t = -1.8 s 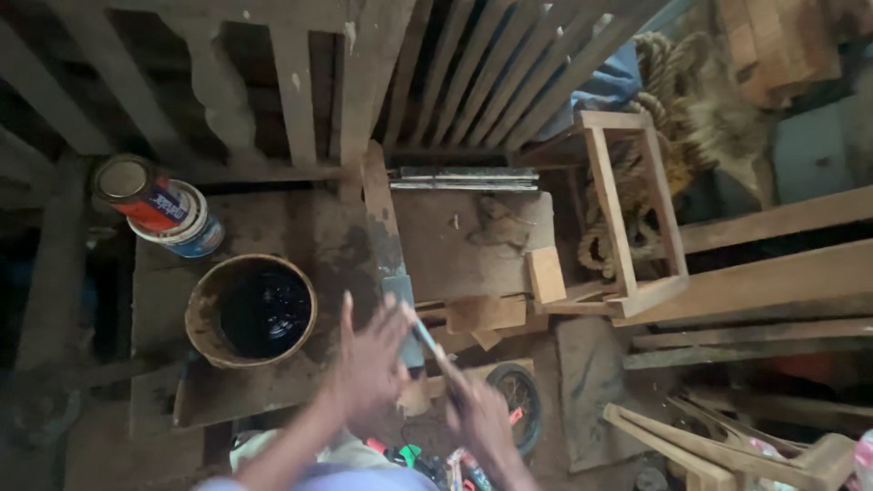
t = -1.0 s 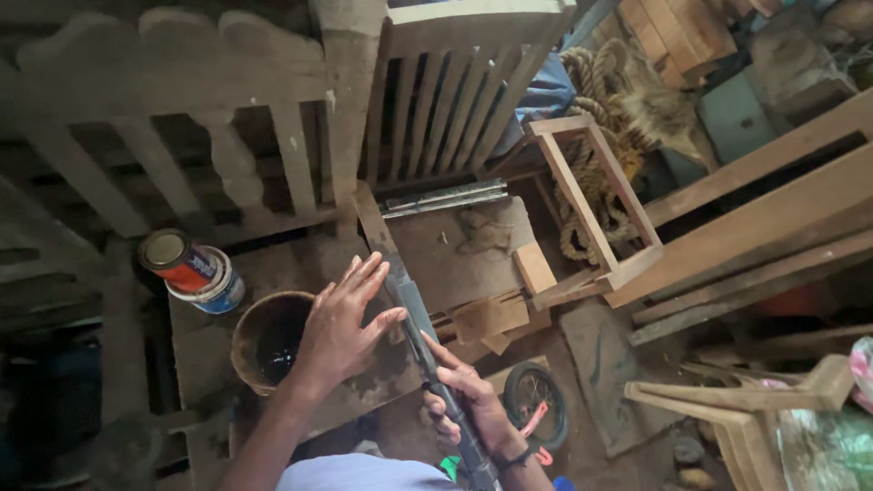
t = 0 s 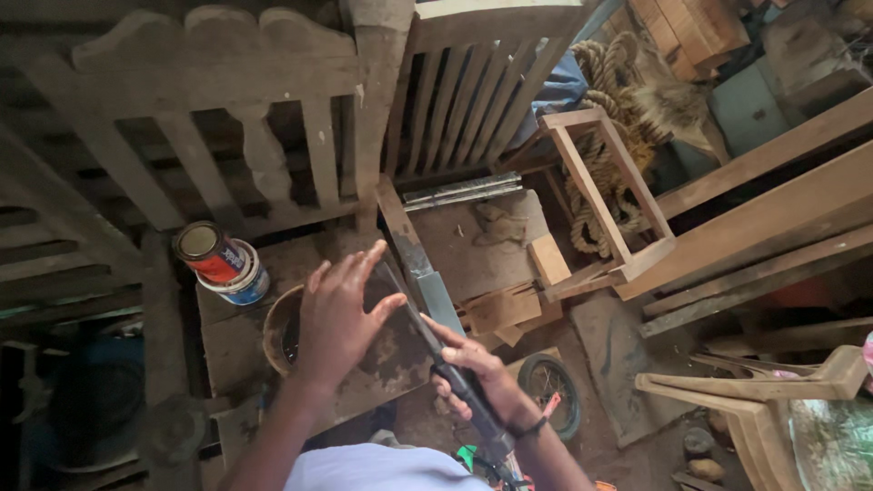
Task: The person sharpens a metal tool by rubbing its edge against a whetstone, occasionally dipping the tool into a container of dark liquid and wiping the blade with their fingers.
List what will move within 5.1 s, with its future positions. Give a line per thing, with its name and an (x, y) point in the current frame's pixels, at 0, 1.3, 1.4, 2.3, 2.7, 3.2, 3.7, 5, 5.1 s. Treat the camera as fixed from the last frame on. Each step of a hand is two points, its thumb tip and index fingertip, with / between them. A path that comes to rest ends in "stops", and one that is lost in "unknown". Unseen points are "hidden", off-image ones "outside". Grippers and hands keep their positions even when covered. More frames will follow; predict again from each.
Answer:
metal chisel with dark handle: (442, 360) (458, 326) (456, 327) (405, 358) (383, 350) (458, 367) (512, 369) (501, 322) (505, 337)
left hand: (404, 300)/(379, 243) (377, 282)/(383, 290) (372, 281)/(383, 291) (327, 313)/(331, 323) (360, 337)/(367, 319) (398, 342)/(399, 318) (480, 359)/(473, 323) (476, 315)/(464, 284) (478, 330)/(463, 298)
right hand: (451, 350)/(420, 317) (460, 333)/(433, 321) (456, 335)/(431, 322) (401, 355)/(395, 354) (370, 336)/(367, 347) (451, 358)/(435, 357) (506, 368)/(487, 347) (516, 321)/(496, 312) (523, 332)/(501, 321)

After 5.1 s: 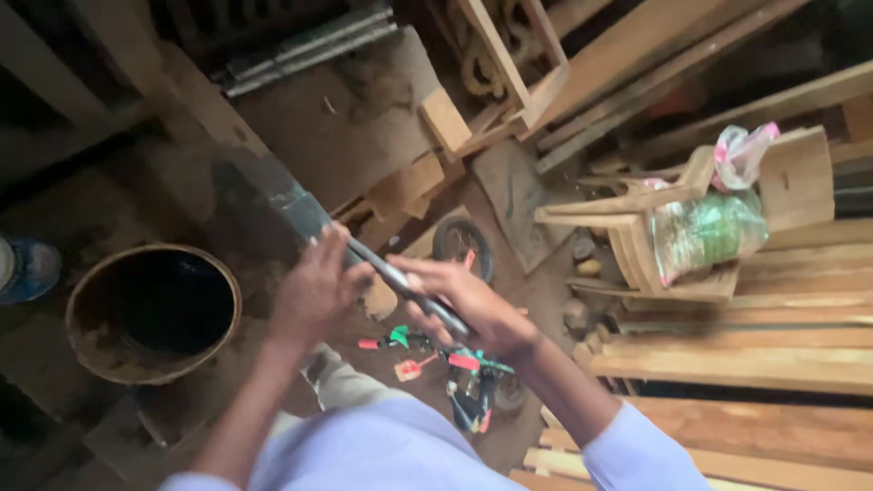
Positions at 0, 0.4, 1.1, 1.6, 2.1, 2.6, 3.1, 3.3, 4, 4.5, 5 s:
metal chisel with dark handle: (398, 278) (394, 254) (428, 303) (413, 293) (399, 272) (390, 258) (378, 245) (427, 312) (423, 305) (437, 322) (433, 327)
left hand: (366, 272)/(338, 233) (360, 251)/(341, 219) (386, 289)/(369, 256) (375, 278)/(368, 245) (372, 258)/(350, 226) (364, 248)/(345, 219) (354, 242)/(335, 213) (388, 296)/(370, 255) (380, 288)/(367, 258) (389, 305)/(375, 269) (400, 305)/(370, 268)
right hand: (414, 281)/(389, 262) (410, 259)/(386, 242) (441, 300)/(413, 286) (423, 290)/(393, 275) (415, 271)/(390, 257) (405, 260)/(380, 248) (396, 252)/(372, 239) (437, 311)/(408, 301) (429, 301)/(404, 287) (440, 318)/(416, 303) (437, 323)/(413, 302)

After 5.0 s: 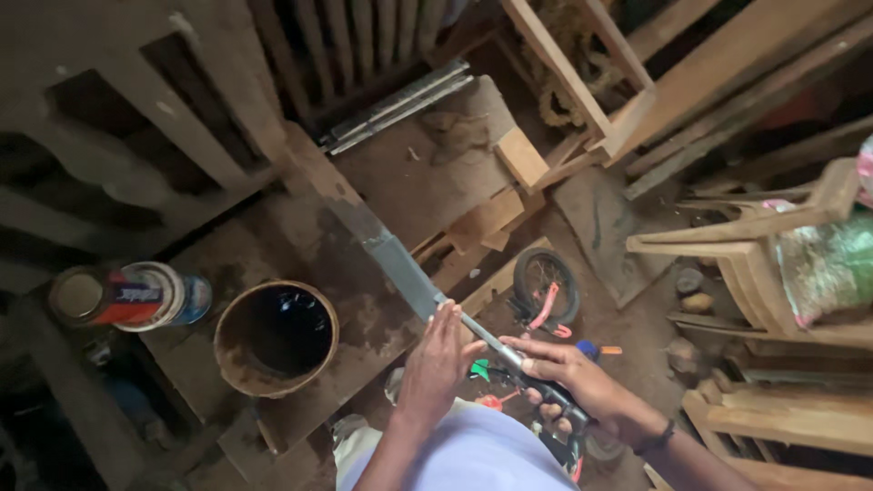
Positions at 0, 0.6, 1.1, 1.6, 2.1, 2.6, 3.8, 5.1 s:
metal chisel with dark handle: (513, 359) (506, 346) (519, 359) (508, 357) (502, 351) (491, 342) (482, 353) (486, 326)
left hand: (480, 335)/(452, 298) (466, 326)/(454, 300) (462, 336)/(453, 295) (464, 330)/(443, 292) (457, 330)/(449, 305) (446, 330)/(444, 315) (383, 261)/(395, 273) (392, 266)/(410, 261)
right hand: (518, 355)/(493, 332) (512, 344)/(484, 325) (524, 356)/(495, 334) (516, 354)/(486, 333) (501, 346)/(474, 327) (493, 350)/(464, 328) (520, 383)/(478, 322) (502, 356)/(502, 315)

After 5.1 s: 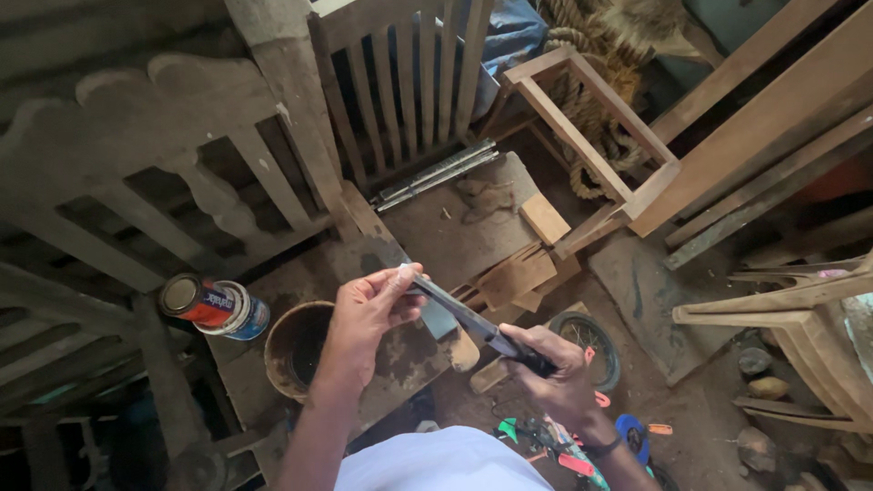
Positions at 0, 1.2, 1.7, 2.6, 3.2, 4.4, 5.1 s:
metal chisel with dark handle: (486, 331) (473, 317) (469, 314) (424, 278) (430, 290) (457, 326) (480, 347)
left hand: (405, 270)/(422, 271) (401, 301)/(396, 278) (420, 324)/(410, 286) (395, 286)/(378, 254) (403, 299)/(385, 265) (422, 334)/(408, 301) (442, 350)/(426, 312)
right hand: (504, 366)/(503, 326) (484, 344)/(464, 303) (476, 335)/(455, 300) (436, 299)/(410, 268) (447, 314)/(418, 278) (475, 349)/(443, 313) (494, 371)/(460, 332)

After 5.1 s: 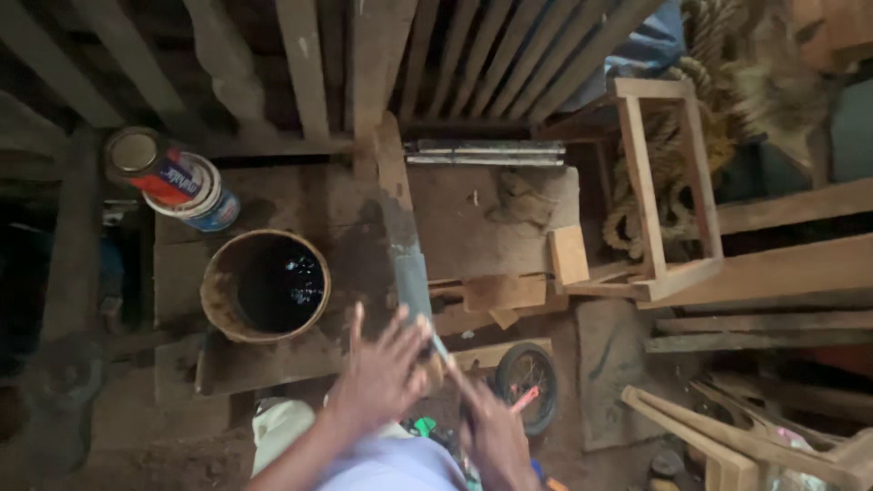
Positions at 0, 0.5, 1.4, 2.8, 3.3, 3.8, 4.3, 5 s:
metal chisel with dark handle: (460, 381) (458, 376) (436, 289) (461, 364) (454, 338) (449, 316) (443, 260) (695, 378)
left hand: (420, 366)/(421, 318) (418, 363)/(418, 315) (400, 280)/(397, 237) (410, 343)/(414, 297) (408, 325)/(414, 279) (400, 305)/(405, 263) (385, 253)/(385, 208) (300, 293)/(292, 249)
right hand: (460, 406)/(445, 352) (463, 399)/(447, 344) (439, 316)/(424, 266) (461, 381)/(443, 327) (461, 364)/(444, 311) (449, 339)/(436, 289) (444, 289)/(429, 239) (680, 377)/(710, 351)

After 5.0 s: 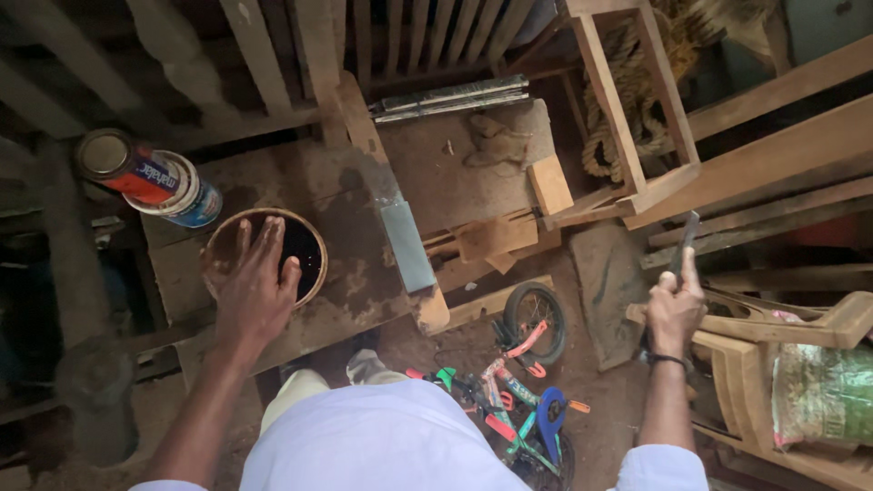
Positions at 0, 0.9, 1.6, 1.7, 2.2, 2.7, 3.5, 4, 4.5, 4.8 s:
metal chisel with dark handle: (677, 273) (343, 339) (335, 346) (335, 345) (336, 325) (344, 325) (393, 319) (452, 329) (453, 317) (454, 319)
left hand: (293, 259)/(276, 220) (282, 276)/(274, 233) (271, 282)/(243, 238) (263, 278)/(245, 238) (237, 265)/(262, 265) (252, 270)/(276, 270) (294, 251)/(296, 258) (344, 251)/(347, 244) (423, 299)/(419, 263) (430, 303)/(420, 266)
right hand: (663, 274)/(686, 246) (354, 330)/(323, 291) (337, 332)/(318, 290) (338, 339)/(322, 292) (356, 352)/(335, 304) (375, 351)/(336, 306) (392, 314)/(390, 284) (459, 310)/(439, 290) stops

